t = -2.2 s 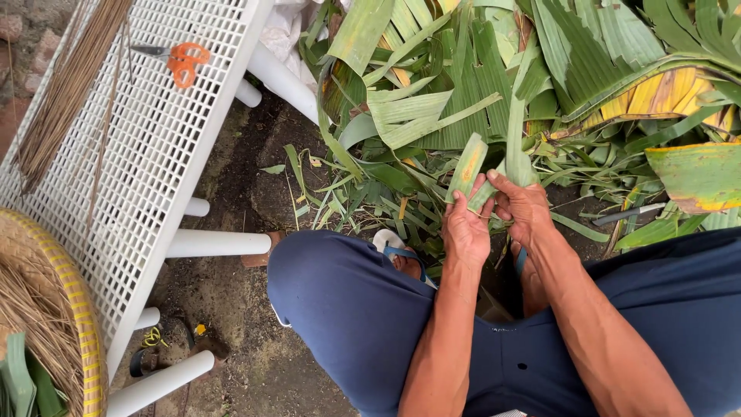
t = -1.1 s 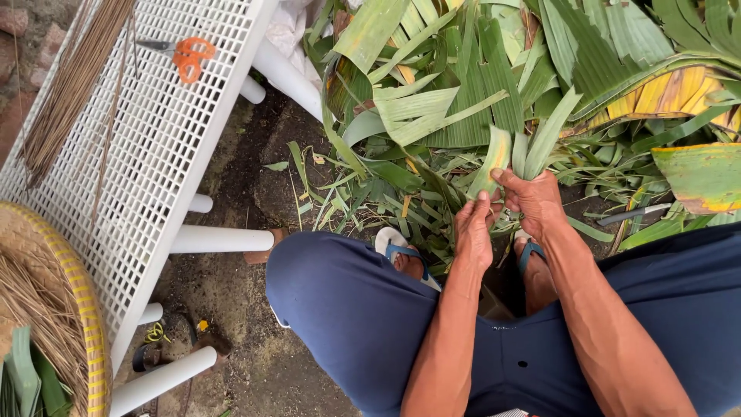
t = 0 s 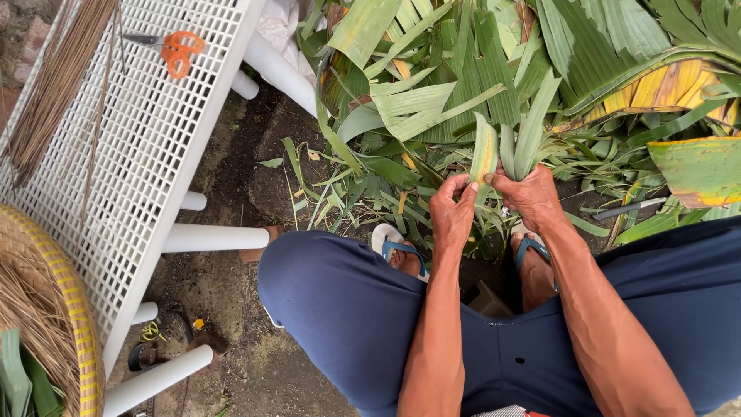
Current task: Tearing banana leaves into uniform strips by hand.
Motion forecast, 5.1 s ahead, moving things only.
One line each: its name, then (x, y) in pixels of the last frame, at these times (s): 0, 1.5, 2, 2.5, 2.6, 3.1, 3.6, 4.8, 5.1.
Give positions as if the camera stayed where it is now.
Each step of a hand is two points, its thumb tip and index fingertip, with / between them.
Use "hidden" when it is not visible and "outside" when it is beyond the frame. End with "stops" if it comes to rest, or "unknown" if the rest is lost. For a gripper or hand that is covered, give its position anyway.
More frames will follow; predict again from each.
bunch of banana leaf strips: (523, 151) hidden (519, 159) (572, 152) (642, 142) (543, 152) (510, 147) (509, 178) (536, 158)
split pale green banana leaf: (482, 153) (437, 156) (447, 176) (456, 164) (428, 155) (449, 163) (461, 173) (440, 150) (437, 150)
left hand: (478, 183)/(477, 177) (444, 175)/(447, 175) (441, 177)/(425, 182) (450, 173)/(453, 171) (417, 172)/(420, 173) (466, 185)/(451, 164) (479, 193)/(474, 173) (444, 183)/(442, 176) (443, 178)/(436, 168)
right hand: (488, 178)/(496, 172) (685, 71)/(667, 98) (483, 181)/(491, 181) (535, 153)/(544, 157) (614, 125)/(622, 133) (517, 164)/(513, 165) (485, 177)/(509, 196) (469, 189)/(468, 199) (499, 167)/(504, 162)

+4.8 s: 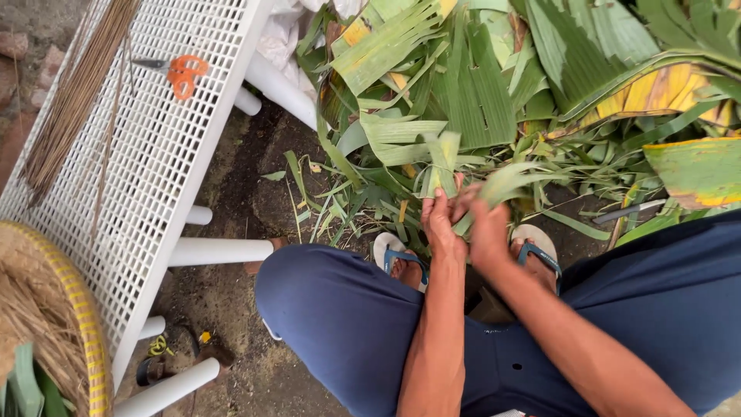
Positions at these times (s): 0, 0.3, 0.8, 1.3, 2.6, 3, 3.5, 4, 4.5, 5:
bunch of banana leaf strips: (500, 185) (527, 165) (507, 165) (540, 175) (512, 163) (512, 165) (528, 157) (615, 147) (596, 172) (508, 160)
split pale green banana leaf: (435, 160) (432, 160) (453, 166) (460, 168) (466, 186) (428, 171) (454, 173) (445, 166) (423, 162) (458, 167)
left hand: (441, 192)/(439, 185) (438, 187)/(431, 177) (454, 191)/(449, 182) (468, 190)/(462, 180) (475, 195)/(476, 191) (435, 178)/(458, 209) (438, 182)/(447, 175) (430, 181)/(436, 170) (411, 186)/(416, 164) (437, 189)/(440, 178)
right hand: (462, 197)/(461, 207) (491, 174)/(496, 169) (467, 184)/(483, 193) (494, 176)/(510, 184) (481, 189)/(492, 198) (493, 194)/(499, 207) (501, 192)/(507, 190) (591, 173)/(577, 183) (563, 167)/(569, 187) (483, 184)/(483, 197)

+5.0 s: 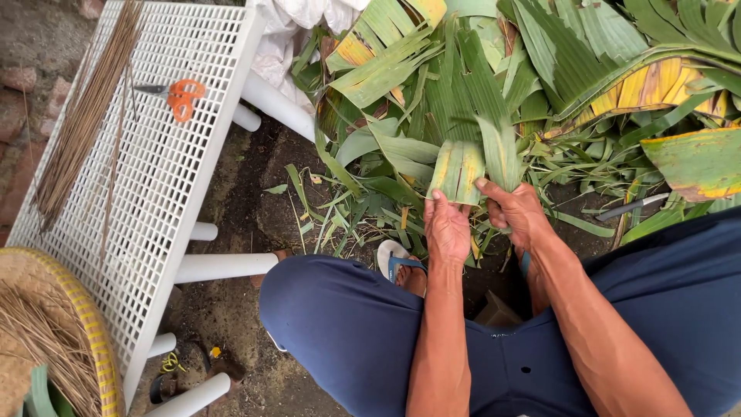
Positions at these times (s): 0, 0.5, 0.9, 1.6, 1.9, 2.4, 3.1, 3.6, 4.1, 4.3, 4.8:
bunch of banana leaf strips: (502, 160) (514, 154) (513, 156) (512, 157) (599, 122) (601, 148) (587, 154) (520, 168) (536, 169) (578, 151) (508, 171)
split pale green banana leaf: (454, 169) (462, 171) (464, 176) (454, 178) (455, 179) (410, 167) (415, 173) (454, 183) (428, 175) (419, 176) (461, 185)
left hand: (435, 192)/(437, 181) (448, 189)/(449, 178) (450, 192)/(448, 182) (451, 189)/(450, 176) (453, 196)/(456, 187) (410, 196)/(422, 182) (413, 203)/(415, 190) (451, 197)/(453, 186) (444, 202)/(446, 188) (430, 199)/(435, 185) (463, 196)/(462, 188)
right hand: (478, 185)/(480, 198) (486, 184)/(492, 188) (489, 185)/(493, 190) (487, 183)/(492, 185) (560, 126)/(587, 116) (546, 158)/(557, 155) (551, 150)/(549, 163) (495, 186)/(498, 183) (502, 174)/(505, 178) (546, 146)/(551, 153) (473, 186)/(483, 192)

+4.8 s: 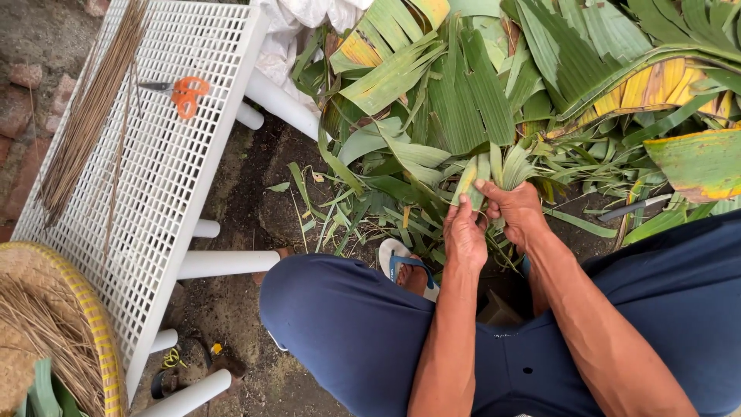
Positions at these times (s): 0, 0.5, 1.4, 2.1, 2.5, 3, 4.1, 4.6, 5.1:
bunch of banana leaf strips: (511, 169) (578, 136) (539, 146) (542, 149) (542, 150) (548, 153) (534, 157) (532, 157) (529, 161)
split pale green banana leaf: (463, 183) (439, 170) (447, 173) (458, 160) (459, 162) (452, 161) (459, 162) (459, 165) (467, 167)
left hand: (465, 193)/(464, 186) (448, 188)/(460, 176) (436, 183)/(459, 207) (467, 189)/(457, 174) (470, 191)/(455, 175) (464, 191)/(451, 177) (461, 188)/(458, 179) (466, 191)/(456, 180) (472, 195)/(464, 185)
right hand: (475, 184)/(485, 190) (549, 144)/(547, 146) (497, 179)/(510, 169) (496, 180)/(509, 173) (499, 178)/(512, 171) (524, 157)/(522, 168) (493, 179)/(503, 169) (490, 182)/(500, 171) (487, 184)/(497, 179)

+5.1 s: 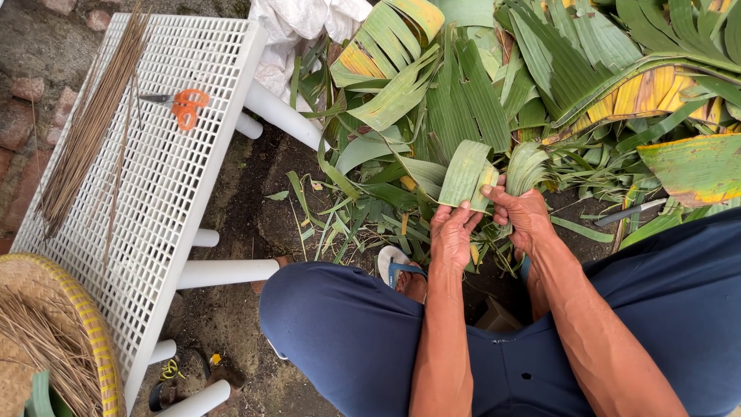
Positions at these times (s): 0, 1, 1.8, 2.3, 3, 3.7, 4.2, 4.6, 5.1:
bunch of banana leaf strips: (524, 169) (583, 133) (494, 170) (501, 173) (501, 173) (495, 173) (494, 173) (492, 175) (546, 179)
split pale green banana leaf: (463, 175) (399, 186) (389, 197) stops
yellow-streaked banana leaf strip: hidden hidden (453, 196) (462, 196) (464, 195) (466, 195) (465, 195) (464, 187) (357, 184)
left hand: (468, 203)/(461, 192) (424, 195)/(443, 199) (457, 202)/(454, 198) (466, 205)/(463, 202) (471, 204)/(468, 202) (473, 208)/(469, 204) (473, 207)/(470, 205) (472, 210)/(471, 206) (350, 241)/(345, 232)
right hand: (483, 192)/(493, 187) (549, 139)/(557, 136) (479, 196)/(481, 202) (475, 204)/(480, 195) (476, 203)/(480, 195) (484, 205)/(488, 206) (484, 204)/(489, 206) (483, 207)/(488, 204) (519, 196)/(517, 204)

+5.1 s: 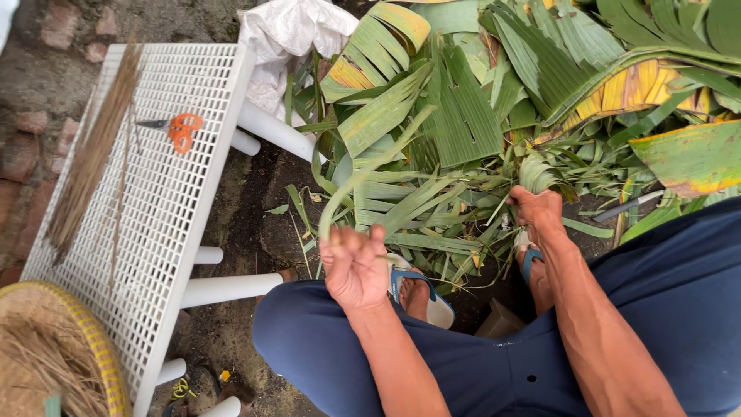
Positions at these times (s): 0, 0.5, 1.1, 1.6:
bunch of banana leaf strips: (536, 175) (585, 170) (458, 192) (456, 197)
yellow-streaked banana leaf strip: (345, 191) (265, 194) (442, 210) (456, 201)
left hand: (341, 247)/(336, 239) (318, 249)/(302, 239) (440, 202)/(437, 205) (438, 199)/(416, 184)
right hand: (511, 193)/(510, 202) (551, 180)/(549, 186) (447, 201)/(458, 215) (447, 225)/(451, 236)

